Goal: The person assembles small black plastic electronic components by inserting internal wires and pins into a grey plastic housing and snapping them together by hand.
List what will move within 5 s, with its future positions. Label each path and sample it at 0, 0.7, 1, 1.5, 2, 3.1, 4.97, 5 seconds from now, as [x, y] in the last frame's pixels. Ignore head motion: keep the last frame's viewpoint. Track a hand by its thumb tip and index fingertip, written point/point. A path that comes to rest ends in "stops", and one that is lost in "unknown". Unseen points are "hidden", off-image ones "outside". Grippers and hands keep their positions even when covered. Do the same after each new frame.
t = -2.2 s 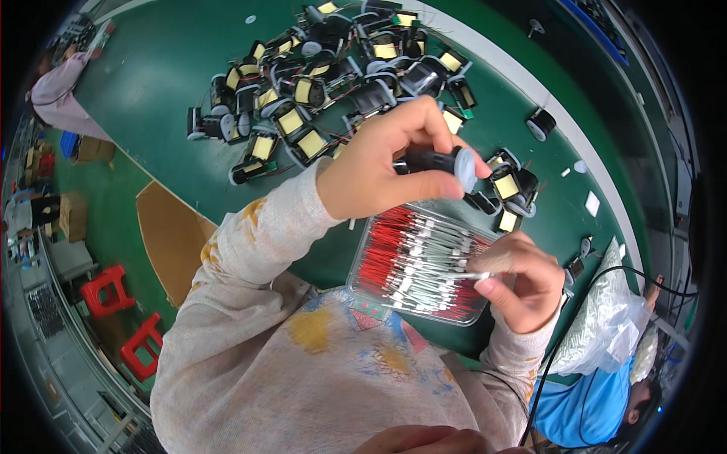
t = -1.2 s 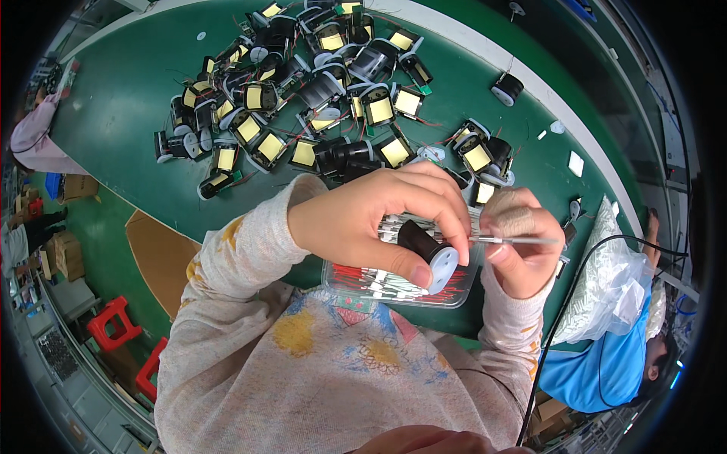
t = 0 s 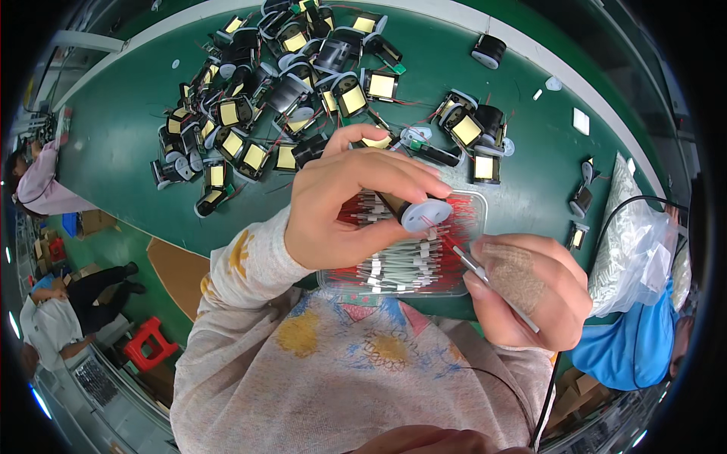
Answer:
black housing with grey end cap: [413, 210] [412, 210] [411, 209] [410, 215] [399, 247] outside [550, 16] [550, 16]
white pin with red wires: [479, 272] [475, 271] [467, 266] [455, 223] hidden [502, 7] [568, 33] [568, 33]
black housing with grey end cap: [381, 85] [381, 85] [381, 85] [381, 85] [381, 85] [381, 85] [426, 204] [426, 204]
left hand: [419, 226]/[413, 191] [411, 216]/[402, 184] [420, 214]/[410, 189] [415, 229]/[404, 204] [414, 261]/[399, 227] [349, 53]/[374, 50] [390, 200]/[422, 169] [392, 206]/[427, 179]
right hand: [464, 281]/[483, 255] [467, 264]/[492, 259] [461, 259]/[482, 255] [470, 241]/[476, 214] [456, 258]/[450, 239] [514, 3]/[518, 2] [581, 147]/[540, 75] [575, 147]/[534, 79]

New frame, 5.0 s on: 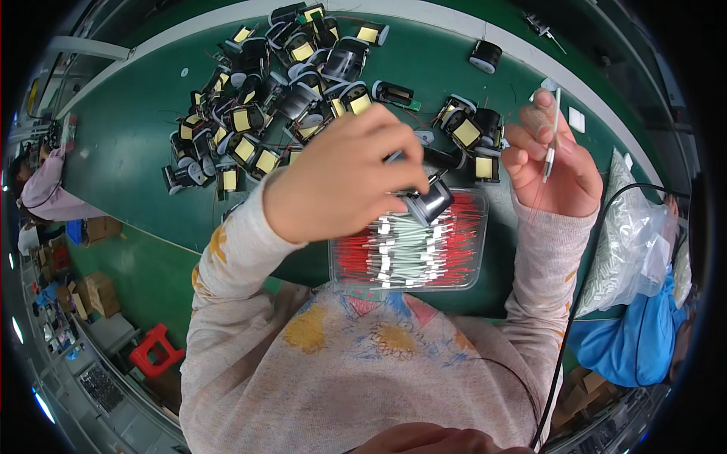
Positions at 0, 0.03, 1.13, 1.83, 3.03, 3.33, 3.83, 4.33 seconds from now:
black housing with grey end cap: [429, 202] [429, 202] [418, 168] [432, 135] [427, 155] [436, 185] [429, 188] [429, 184]
white pin with red wires: [551, 150] [546, 150] [507, 188] [500, 211] [580, 206] [540, 236] [512, 238] [495, 243]
left hand: [395, 200]/[425, 170] [397, 206]/[430, 180] [437, 230]/[444, 133] [449, 156]/[437, 92] [436, 186]/[449, 125] [439, 197]/[440, 148] [439, 195]/[439, 150] [427, 186]/[438, 150]
right hand: [568, 143]/[528, 79] [563, 144]/[523, 83] [525, 176]/[516, 132] [536, 183]/[534, 150] [557, 206]/[587, 181] [498, 235]/[532, 211] [489, 233]/[523, 213] [485, 237]/[513, 225]

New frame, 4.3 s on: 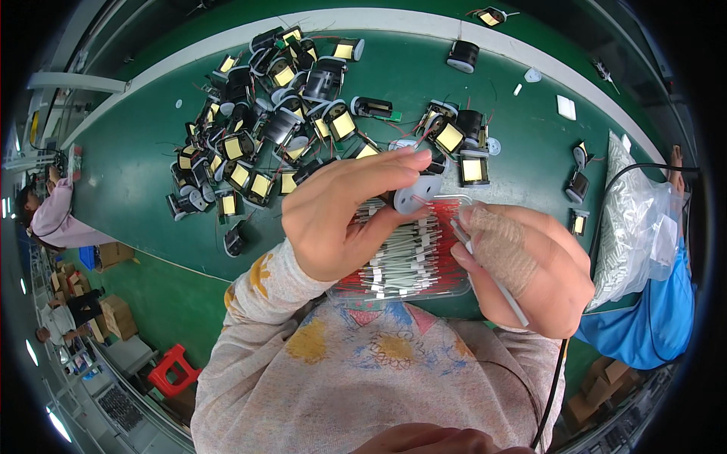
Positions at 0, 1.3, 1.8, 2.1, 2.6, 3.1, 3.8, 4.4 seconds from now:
black housing with grey end cap: [413, 193] [422, 201] [428, 211] [429, 207] [415, 198] [416, 203] [420, 206] [410, 211]
white pin with red wires: [471, 249] [480, 255] [489, 260] [487, 257] [476, 252] [476, 254] [478, 282] [461, 272]
left hand: [407, 197]/[407, 162] [411, 200]/[401, 164] [415, 204]/[399, 168] [413, 200]/[398, 168] [391, 191]/[393, 164] [401, 194]/[395, 165] [398, 196]/[399, 172] [409, 206]/[392, 168]
right hand: [464, 243]/[485, 229] [456, 245]/[478, 236] [465, 246]/[481, 228] [464, 247]/[479, 229] [459, 241]/[473, 223] [455, 248]/[473, 230] [461, 259]/[463, 234] [459, 276]/[462, 245]

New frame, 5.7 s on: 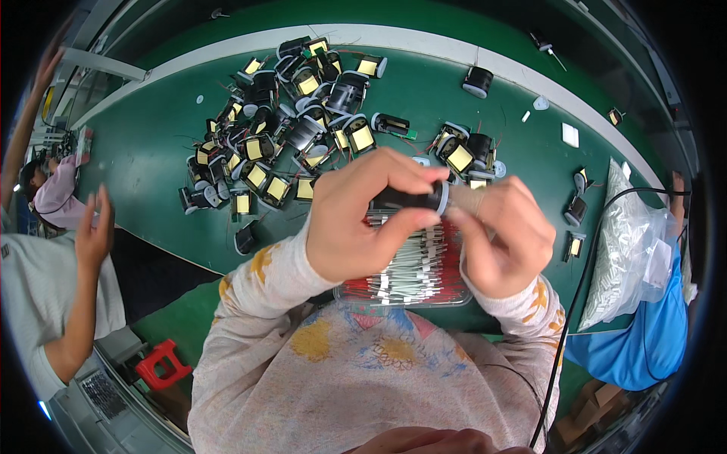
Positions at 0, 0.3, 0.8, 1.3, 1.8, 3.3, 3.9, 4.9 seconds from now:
black housing with grey end cap: [411, 197] [458, 23] [504, 39] stops
white pin with red wires: [457, 204] [486, 37] [526, 50] stops
black housing with grey end cap: [369, 67] [373, 70] [380, 76] [378, 145] [336, 151] [417, 247] [412, 216] [420, 235]
white pin with red wires: hidden hidden hidden hidden [484, 176] [494, 227] [547, 241] [484, 275]
left hand: [432, 206]/[419, 177] [392, 79]/[387, 57] [386, 82]/[381, 60] [387, 154]/[385, 123] [358, 177]/[351, 117] [420, 280]/[430, 232] [419, 249]/[423, 191] [421, 233]/[412, 211]
right hand: [463, 204]/[460, 189] [484, 34]/[481, 34] [471, 167]/[463, 145] [432, 253]/[412, 234] [473, 218]/[466, 186] [484, 227]/[498, 206] [534, 254]/[544, 228] [464, 274]/[497, 262]

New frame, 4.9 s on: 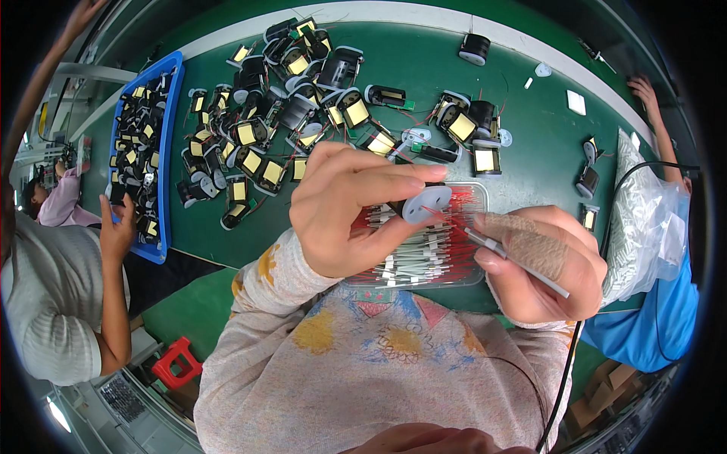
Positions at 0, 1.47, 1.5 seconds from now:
white pin with red wires: [495, 246] [465, 262] [463, 260]
right hand: [473, 247]/[509, 230] [445, 255]/[483, 255] [451, 255]/[481, 248]

